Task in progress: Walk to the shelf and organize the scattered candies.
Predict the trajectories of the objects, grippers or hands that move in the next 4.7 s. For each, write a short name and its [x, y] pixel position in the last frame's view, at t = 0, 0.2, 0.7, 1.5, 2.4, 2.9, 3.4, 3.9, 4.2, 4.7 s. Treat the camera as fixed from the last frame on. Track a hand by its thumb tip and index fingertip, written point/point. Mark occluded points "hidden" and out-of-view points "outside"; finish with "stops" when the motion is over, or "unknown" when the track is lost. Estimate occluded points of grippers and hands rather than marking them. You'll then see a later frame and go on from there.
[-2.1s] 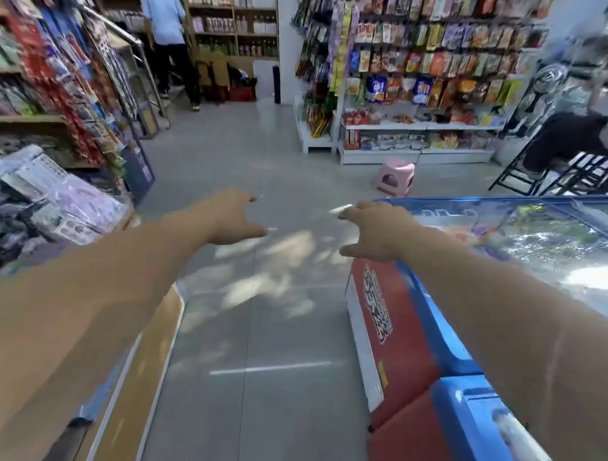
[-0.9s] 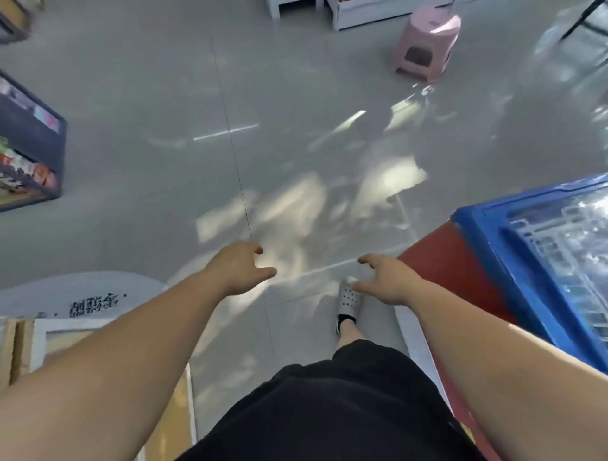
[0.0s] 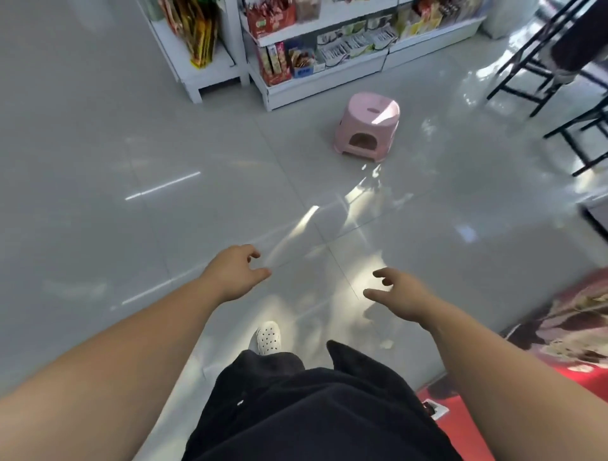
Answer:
left hand: [270, 269]/[258, 255] [278, 202]/[266, 188] [365, 79]/[351, 73] outside outside outside outside outside outside [350, 2]/outside
right hand: [365, 291]/[373, 273] [379, 233]/[389, 224] [433, 106]/[439, 105] outside outside outside outside outside outside [374, 0]/outside

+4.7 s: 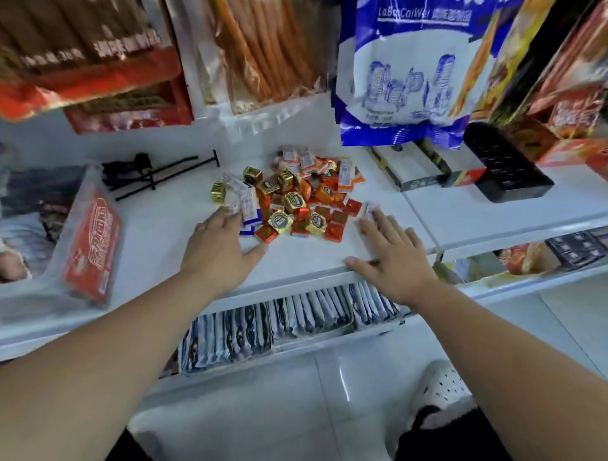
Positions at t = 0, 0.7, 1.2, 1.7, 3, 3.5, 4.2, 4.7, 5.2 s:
stack of white and blue candy bars: [250, 209] [250, 209] [255, 233] [258, 229] [250, 249] [260, 257] [254, 262] [254, 262] [313, 230]
white and orange candy bar: [371, 212] [371, 212] [372, 224] [369, 211] [372, 207] stops
left hand: [266, 241]/[240, 209] [267, 245]/[249, 227] [271, 250]/[255, 227] [255, 251]/[250, 239] [239, 261]/[230, 211] [253, 280]/[250, 237] [220, 260]/[224, 247] [231, 278]/[234, 218] [280, 248]/[274, 197]
right hand: [349, 255]/[365, 215] [347, 255]/[351, 214] [355, 248]/[353, 227] [373, 231]/[369, 220] [248, 277]/[261, 257] [268, 270]/[269, 248] [267, 280]/[264, 258] [260, 275]/[253, 252] [317, 246]/[317, 222]

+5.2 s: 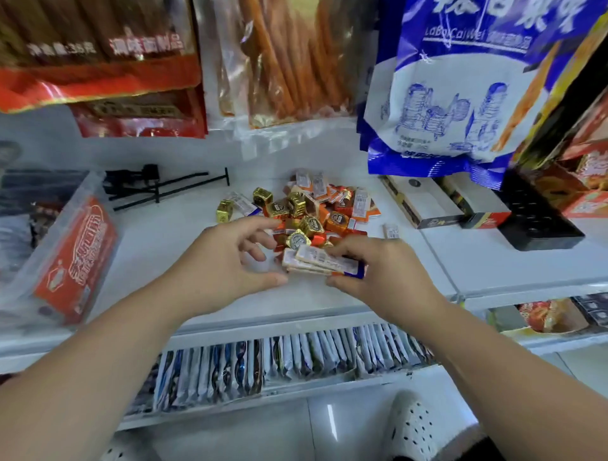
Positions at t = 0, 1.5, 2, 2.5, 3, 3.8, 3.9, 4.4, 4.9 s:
stack of white and blue candy bars: [323, 261] [414, 232] [423, 233] [435, 230] stops
white and orange candy bar: hidden hidden [364, 206] [399, 243] [399, 243] hidden hidden hidden [399, 241]
white and orange candy bar: hidden hidden hidden hidden hidden hidden hidden [367, 211] [374, 234]
gold foil square chocolate: [326, 253] [326, 253] [326, 253] [326, 253] [334, 252] [300, 266] stops
left hand: [286, 279]/[284, 221] [325, 233]/[319, 222] [348, 214]/[352, 206] [389, 254]/[386, 243] [330, 286]/[301, 227] [309, 280]/[288, 208] [324, 276]/[303, 204] [370, 238]/[371, 195] [373, 248]/[387, 220]
right hand: [327, 281]/[328, 254] [410, 248]/[418, 229] [427, 252]/[426, 229] [431, 242]/[443, 211] [320, 265]/[338, 209] [330, 213]/[351, 189] [331, 227]/[354, 196] [369, 256]/[375, 229] [405, 263]/[414, 257]

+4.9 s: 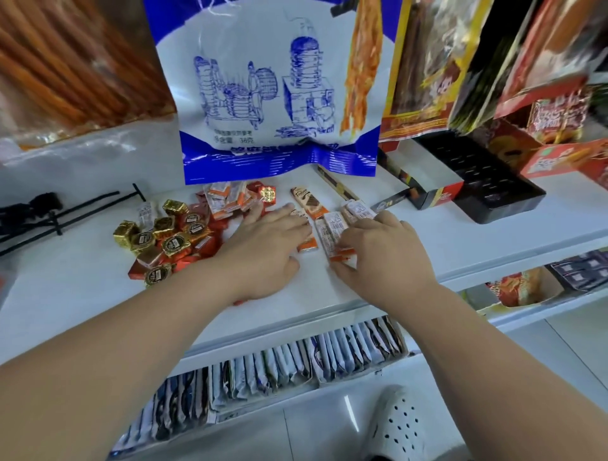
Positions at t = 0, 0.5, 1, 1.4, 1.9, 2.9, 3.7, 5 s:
stack of white and blue candy bars: [361, 212] [363, 217] [344, 209] stops
white and orange candy bar: [330, 238] [339, 254] hidden hidden hidden hidden hidden hidden
white and orange candy bar: [304, 233] [317, 227] [303, 225] [303, 225] [303, 225] [303, 225] [303, 225] hidden
white and orange candy bar: hidden hidden hidden hidden [234, 190] [323, 235] [331, 231] [340, 225]
white and orange candy bar: hidden hidden hidden hidden [213, 207] [232, 223] [284, 226] [299, 214]
left hand: [297, 252]/[313, 217] [316, 248]/[327, 208] [262, 229]/[256, 188] [220, 219]/[208, 185] [224, 231]/[226, 211] [242, 232]/[240, 220] [305, 247]/[284, 194] [220, 238]/[226, 209]
right hand: [334, 263]/[347, 254] [332, 278]/[353, 228] [318, 256]/[335, 221] [262, 201]/[278, 193] [234, 192]/[250, 189] [340, 234]/[349, 235] [350, 230]/[356, 236] [240, 240]/[249, 217]

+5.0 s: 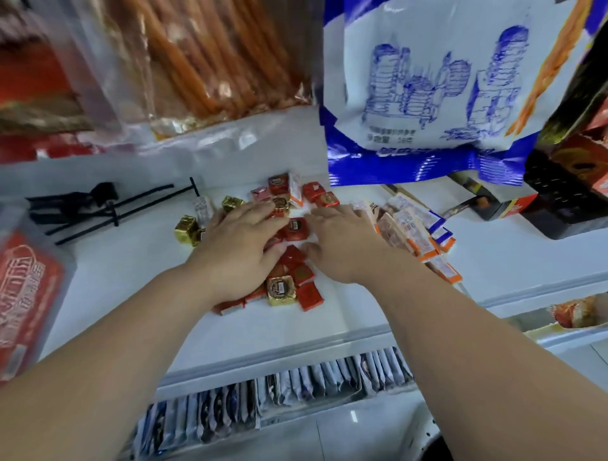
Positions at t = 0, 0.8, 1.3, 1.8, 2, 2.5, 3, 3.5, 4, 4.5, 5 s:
cream and brown candy bar: [295, 190] [295, 190] [293, 196] [290, 203] [296, 201] [271, 214] [386, 227] [421, 212] [428, 214] stops
white and blue candy bar: [203, 211] [203, 211] [203, 211] [203, 211] [200, 215] [203, 223] [266, 217] [367, 220] [373, 216] [385, 202] [379, 204]
left hand: [285, 240]/[289, 209] [266, 240]/[258, 212] [197, 217]/[194, 212] [213, 229]/[220, 217] [197, 223]/[186, 244] [196, 238]/[198, 219] [263, 223]/[267, 210] [377, 212]/[374, 209] [443, 277]/[382, 212] [453, 283]/[406, 205] [386, 263]/[360, 206]
right hand: [302, 242]/[307, 219] [289, 224]/[289, 210] [275, 216]/[286, 198] [303, 218]/[296, 215] [313, 218]/[305, 212] [298, 229]/[283, 222] [415, 243]/[400, 238] [441, 220]/[433, 214] [435, 221]/[439, 201] [429, 237]/[438, 211] [397, 226]/[402, 201]

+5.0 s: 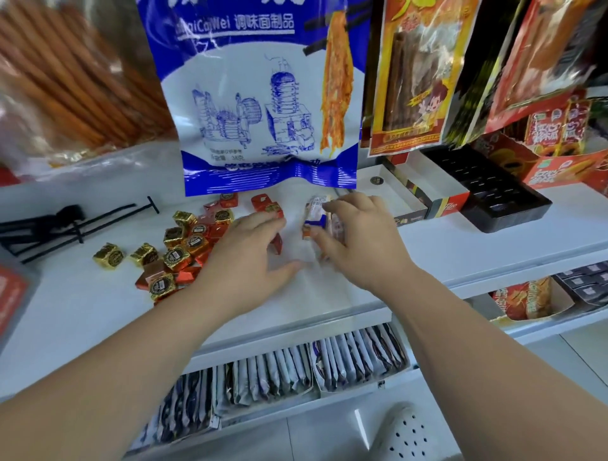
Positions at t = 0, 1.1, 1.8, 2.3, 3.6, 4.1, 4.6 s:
gold foil square chocolate: hidden [169, 296] [229, 247] [264, 256] [270, 261] stops
gold foil square chocolate: [162, 286] [133, 281] [128, 277] [236, 260] [243, 271] stops
red square chocolate: [228, 200] [228, 200] [228, 200] [228, 200] [228, 200] [234, 200] [245, 241]
red square chocolate: [261, 202] [261, 202] [261, 202] [261, 202] [261, 202] [260, 203] [267, 233]
red square chocolate: [273, 210] [273, 210] [273, 210] [273, 210] [276, 239] [284, 244] [284, 244]
left hand: [303, 262]/[284, 213] [135, 301]/[130, 269] [133, 280]/[122, 265] [237, 265]/[232, 250] [206, 238]/[224, 214] [223, 210]/[234, 196] [225, 246]/[256, 231]
right hand: [314, 229]/[325, 207] [174, 311]/[176, 250] [219, 258]/[233, 237] [255, 258]/[270, 236] [263, 240]/[264, 224] [273, 220]/[258, 199] [278, 257]/[266, 223]

